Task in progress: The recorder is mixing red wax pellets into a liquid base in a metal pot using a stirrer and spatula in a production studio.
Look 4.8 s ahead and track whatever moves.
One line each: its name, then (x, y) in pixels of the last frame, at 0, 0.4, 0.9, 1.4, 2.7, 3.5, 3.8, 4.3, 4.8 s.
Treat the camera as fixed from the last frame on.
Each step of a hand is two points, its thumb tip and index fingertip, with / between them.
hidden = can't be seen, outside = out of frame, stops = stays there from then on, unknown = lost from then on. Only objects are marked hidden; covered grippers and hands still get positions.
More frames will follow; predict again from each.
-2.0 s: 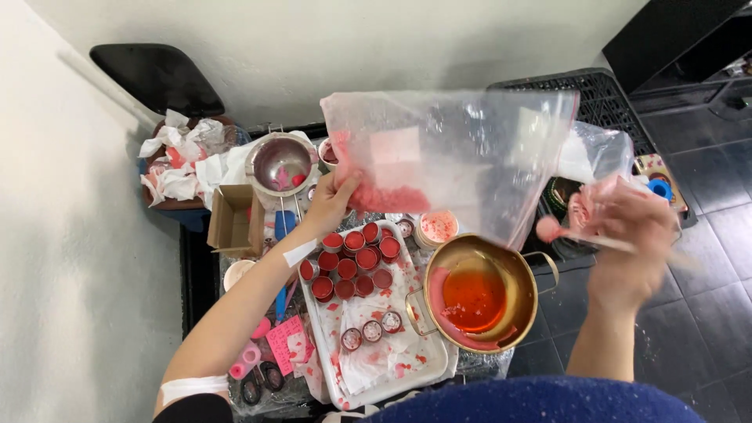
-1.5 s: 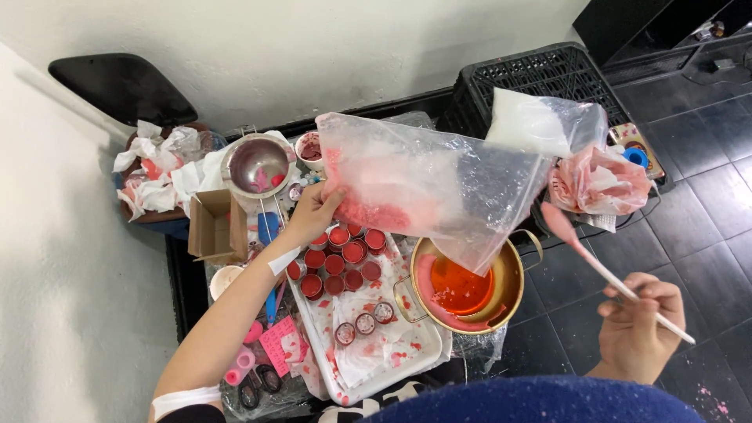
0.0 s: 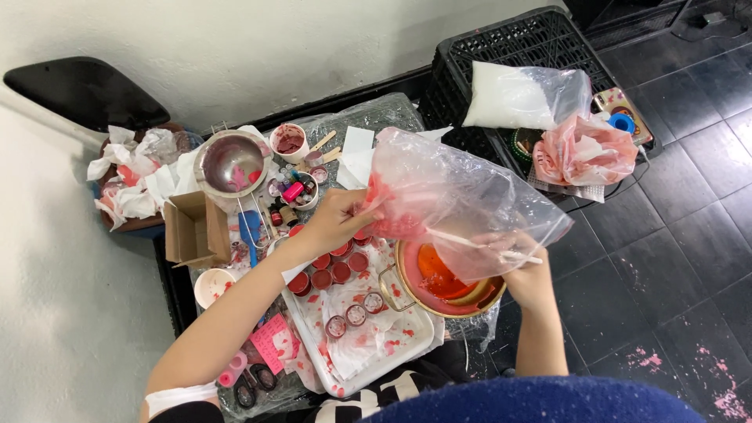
clear zip bag of red wax pellets: (452, 200) (451, 201) (415, 196) (379, 183) (428, 194) (442, 186) (447, 189) (465, 170) (460, 193)
long white spoon stained pink: (476, 244) (471, 246) (517, 259) (537, 272) (471, 243) (488, 243) (487, 243) (519, 241) (491, 254)
left hand: (381, 213)/(389, 198) (381, 213)/(385, 207) (335, 197)/(334, 209) (303, 188)/(310, 197) (370, 194)/(365, 208) (385, 201)/(379, 147) (380, 195)/(391, 153) (361, 119)/(366, 114) (378, 161)/(395, 156)
right hand: (490, 251)/(493, 252) (488, 247)/(493, 251) (540, 264)/(548, 267) (557, 280)/(558, 287) (502, 247)/(498, 244) (519, 243)/(518, 239) (518, 248)/(515, 240) (539, 248)/(541, 242) (512, 270)/(512, 261)

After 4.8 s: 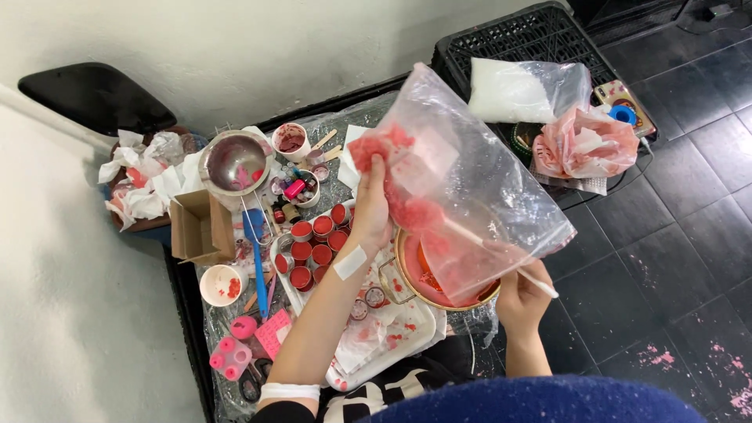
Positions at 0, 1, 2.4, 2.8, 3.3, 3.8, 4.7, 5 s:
clear zip bag of red wax pellets: (456, 188) (412, 181) (400, 170) (407, 173) (419, 181) (405, 176) (396, 173) (416, 185)
long white spoon stained pink: (488, 247) (480, 251) (476, 256) (471, 268) (463, 258) (486, 256) (526, 262) (476, 241)
left hand: (374, 159)/(392, 154) (330, 170)/(345, 163) (318, 179)/(334, 164) (321, 182)/(335, 169) (338, 177)/(349, 166) (316, 176)/(329, 161) (307, 178)/(328, 160) (320, 192)/(350, 167)
right hand: (509, 262)/(508, 254) (505, 258)/(499, 252) (486, 273)/(478, 271) (488, 281)/(479, 277) (491, 267)/(484, 259) (513, 265)/(506, 258) (558, 268)/(552, 261) (493, 259)/(486, 251)

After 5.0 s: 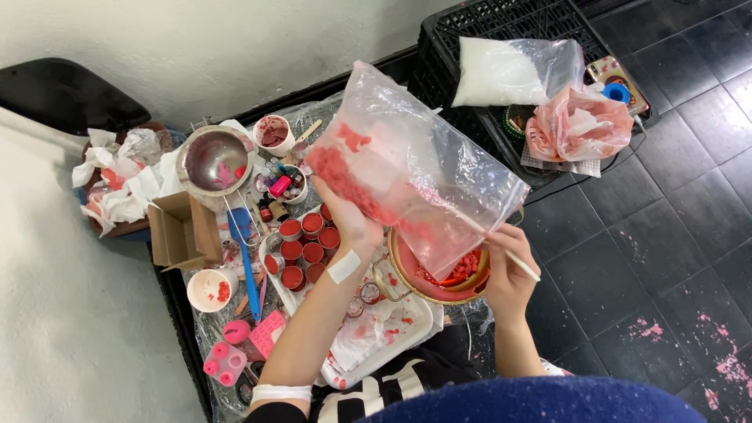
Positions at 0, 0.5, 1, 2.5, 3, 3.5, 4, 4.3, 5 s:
clear zip bag of red wax pellets: (411, 170) (412, 169) (419, 179) (369, 156) (380, 162) (414, 175) (425, 186) (433, 189) (430, 190)
long white spoon stained pink: (476, 228) (443, 230) (429, 226) (529, 259) (521, 254) (455, 241) (437, 241) (443, 230) (443, 227)
left hand: (312, 180)/(342, 152) (321, 175)/(347, 149) (349, 183)/(376, 178) (289, 164)/(316, 139) (295, 167)/(320, 144) (326, 175)/(354, 150) (347, 188)/(370, 169) (356, 195)/(366, 181) (371, 192)/(369, 183)
right hand: (493, 245)/(487, 238) (462, 248)/(460, 234) (444, 245)/(440, 231) (560, 266)/(561, 258) (541, 270)/(539, 263) (470, 261)/(467, 252) (458, 263)/(451, 253) (461, 248)/(458, 235) (463, 244)/(455, 235)

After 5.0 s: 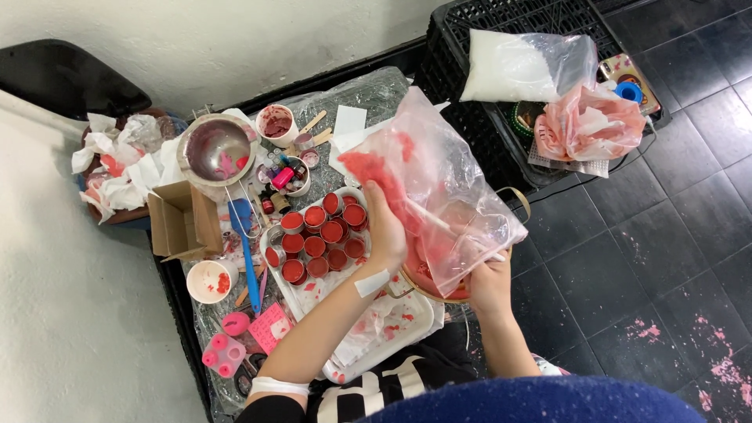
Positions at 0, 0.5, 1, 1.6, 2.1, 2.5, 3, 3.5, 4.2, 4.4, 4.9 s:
clear zip bag of red wax pellets: (432, 188) (413, 174) (382, 158) (366, 150) (382, 147) (394, 128) (371, 135) (363, 133) (342, 136) stops
long white spoon stained pink: (444, 226) (472, 230) (519, 249) (524, 265) (555, 255) (533, 245) (524, 246) (537, 251) (298, 302) (241, 292) (219, 261)
left hand: (373, 188)/(371, 179) (332, 171)/(354, 156) (308, 162)/(331, 142) (292, 160)/(316, 141) (300, 145)/(333, 126) (339, 109)/(361, 103) (319, 116)/(341, 124) (337, 116)/(329, 106) (172, 315)/(173, 297) (143, 357)/(139, 343) (180, 373)/(166, 359)
right hand: (465, 243)/(457, 234) (498, 244)/(486, 237) (537, 256)/(526, 251) (543, 278)/(536, 276) (574, 272)/(567, 262) (557, 256)/(553, 248) (548, 255)/(546, 247) (566, 260)/(568, 255) (301, 319)/(310, 309) (240, 315)/(254, 304) (238, 289)/(220, 271)

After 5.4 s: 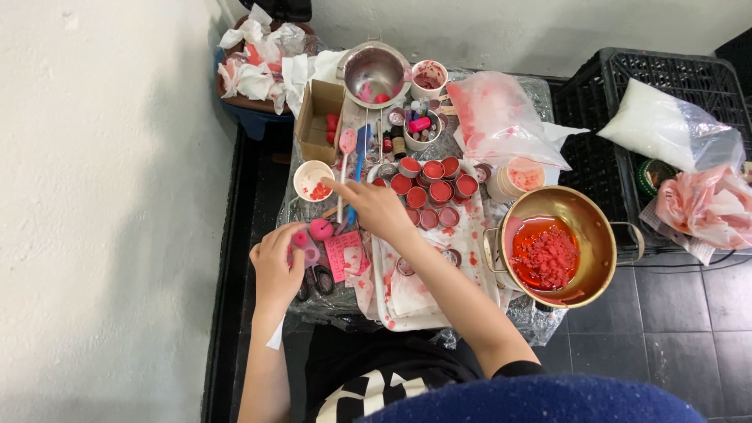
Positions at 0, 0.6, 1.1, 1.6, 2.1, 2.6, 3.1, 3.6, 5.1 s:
blue silicone spatula: (358, 174) (430, 224) (620, 323) (596, 287) (620, 311) (589, 275) (614, 303) (600, 275) (573, 278)
left hand: (297, 248)/(304, 227) (313, 241)/(303, 227) (486, 271)/(493, 252) (496, 269)/(501, 253) (492, 272)/(498, 254) (491, 271)/(501, 252) (491, 273)/(501, 250) (489, 274)/(503, 254) (483, 266)/(508, 254)
right hand: (360, 206)/(325, 176) (456, 251)/(453, 245) (696, 339)/(673, 340) (662, 304)/(646, 303) (684, 317)/(658, 319) (659, 294)/(638, 296) (679, 303)/(648, 306) (665, 295)/(644, 298) (535, 306)/(561, 305)

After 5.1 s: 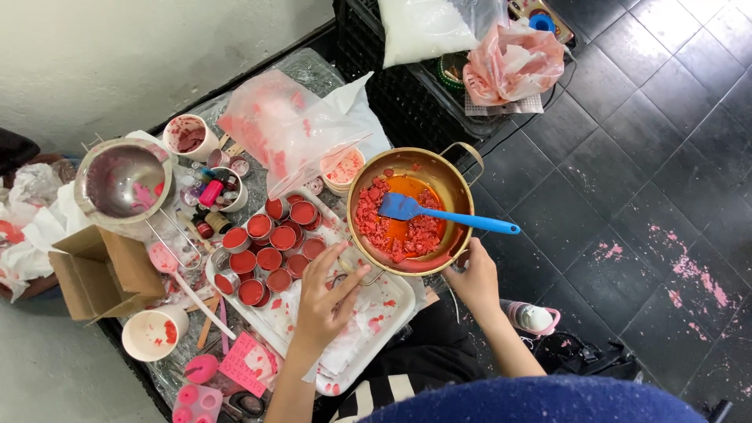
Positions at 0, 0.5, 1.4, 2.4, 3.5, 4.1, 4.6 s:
blue silicone spatula: (449, 216) (449, 216) (449, 216) (500, 218) (466, 257) (489, 226) (490, 230)
flat piece of red wax: hidden hidden hidden (393, 256) (414, 281) (412, 274) (412, 265)
left hand: (359, 287)/(366, 266) (360, 287)/(369, 267) (358, 292)/(370, 269) (380, 297)/(373, 281) (387, 301)/(381, 285) (402, 299)/(383, 269) (407, 282)/(405, 272)
right hand: (441, 261)/(458, 245) (456, 252)/(451, 248) (469, 258)/(471, 235) (531, 213)/(521, 205) (513, 254)/(501, 243) (549, 230)/(529, 217) (549, 234)/(531, 220)

